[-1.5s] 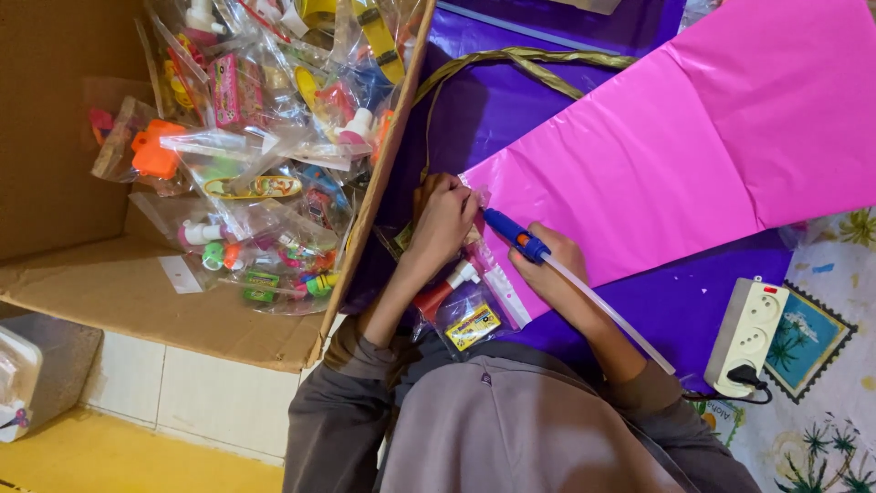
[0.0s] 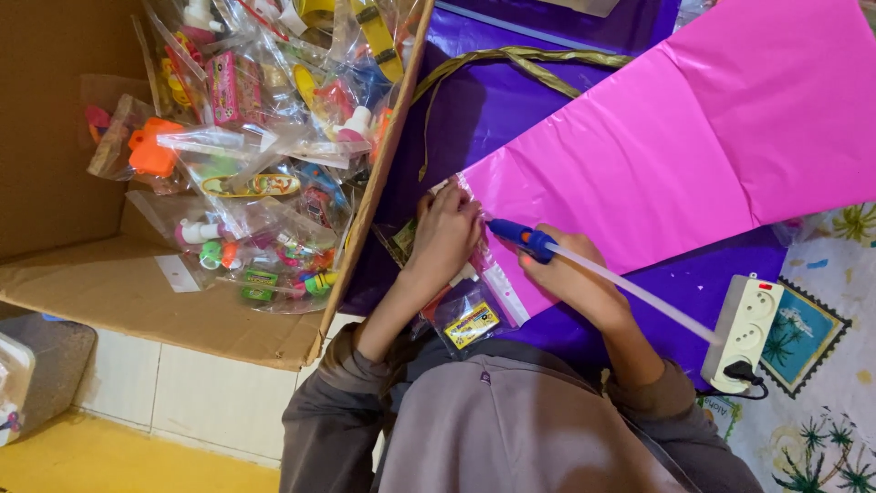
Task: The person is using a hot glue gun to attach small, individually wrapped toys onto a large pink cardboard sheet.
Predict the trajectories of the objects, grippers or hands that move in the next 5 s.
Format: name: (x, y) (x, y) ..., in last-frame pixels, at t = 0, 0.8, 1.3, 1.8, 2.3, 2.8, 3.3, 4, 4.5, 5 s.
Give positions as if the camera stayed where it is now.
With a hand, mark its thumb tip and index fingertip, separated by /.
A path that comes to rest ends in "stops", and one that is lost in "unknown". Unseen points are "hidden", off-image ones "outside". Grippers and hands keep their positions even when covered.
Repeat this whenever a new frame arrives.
blue hot glue gun: (524, 240) (549, 246) (554, 244) (539, 247) (522, 242) (521, 242) (521, 242) (548, 235) (547, 234) (523, 226)
left hand: (479, 220)/(478, 207) (477, 219)/(481, 209) (484, 220)/(480, 213) (481, 205)/(473, 212) (481, 207)/(476, 212) (481, 207)/(477, 213) (486, 213)/(478, 216) (482, 230)/(481, 215) (488, 244)/(480, 223) (480, 253)/(476, 232)
right hand: (519, 261)/(535, 253) (542, 265)/(550, 263) (545, 259)/(553, 260) (533, 264)/(546, 263) (517, 260)/(534, 256) (518, 263)/(535, 259) (518, 263)/(536, 257) (535, 252)/(549, 243) (531, 253)/(544, 246) (502, 246)/(511, 258)

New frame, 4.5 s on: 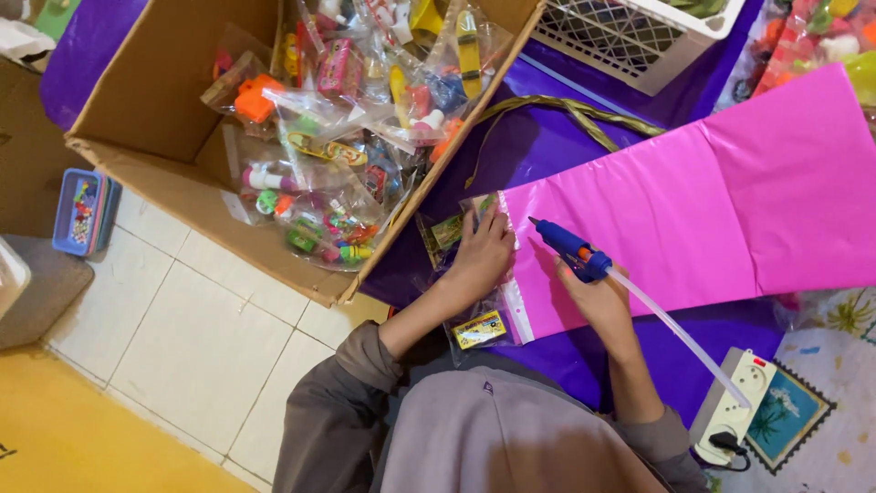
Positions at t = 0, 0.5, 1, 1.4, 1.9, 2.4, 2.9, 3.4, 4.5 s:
blue hot glue gun: (572, 251) (555, 235) (544, 246) (544, 260) (501, 256) (526, 260) (575, 260) (588, 272) (567, 281)
left hand: (512, 253)/(510, 233) (504, 259)/(505, 239) (485, 273)/(482, 246) (409, 301)/(419, 281) (383, 262)/(373, 248) (405, 282)/(408, 265) (511, 267)/(514, 250) (516, 252)/(525, 237) (518, 236)/(513, 234)
right hand: (554, 264)/(566, 262) (532, 248)/(536, 263) (523, 263)/(525, 275) (517, 267)/(508, 278) (479, 274)/(477, 259) (492, 264)/(493, 276) (552, 271)/(555, 277) (567, 284)/(580, 281) (552, 293)/(563, 297)

